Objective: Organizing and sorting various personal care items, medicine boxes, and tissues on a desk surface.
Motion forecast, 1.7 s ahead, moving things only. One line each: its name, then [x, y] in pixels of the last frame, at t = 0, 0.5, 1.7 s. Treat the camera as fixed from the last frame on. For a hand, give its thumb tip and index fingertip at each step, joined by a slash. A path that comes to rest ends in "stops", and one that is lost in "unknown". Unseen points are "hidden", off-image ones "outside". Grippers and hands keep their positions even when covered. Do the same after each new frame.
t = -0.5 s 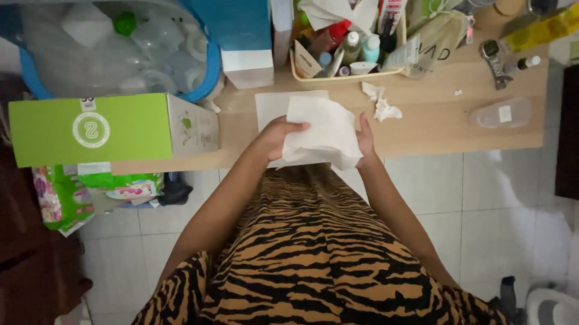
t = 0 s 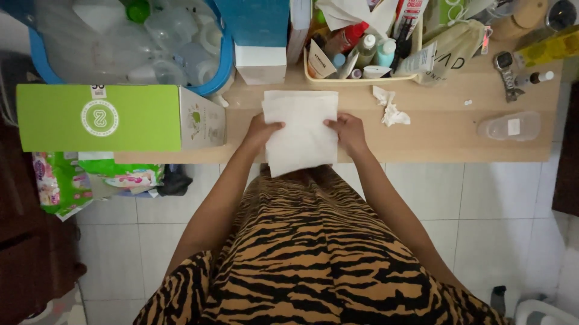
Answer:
left hand: [282, 124]/[277, 113] [273, 117]/[268, 96] [305, 136]/[294, 112]
right hand: [323, 121]/[328, 118] [326, 119]/[331, 112] [298, 134]/[309, 109]

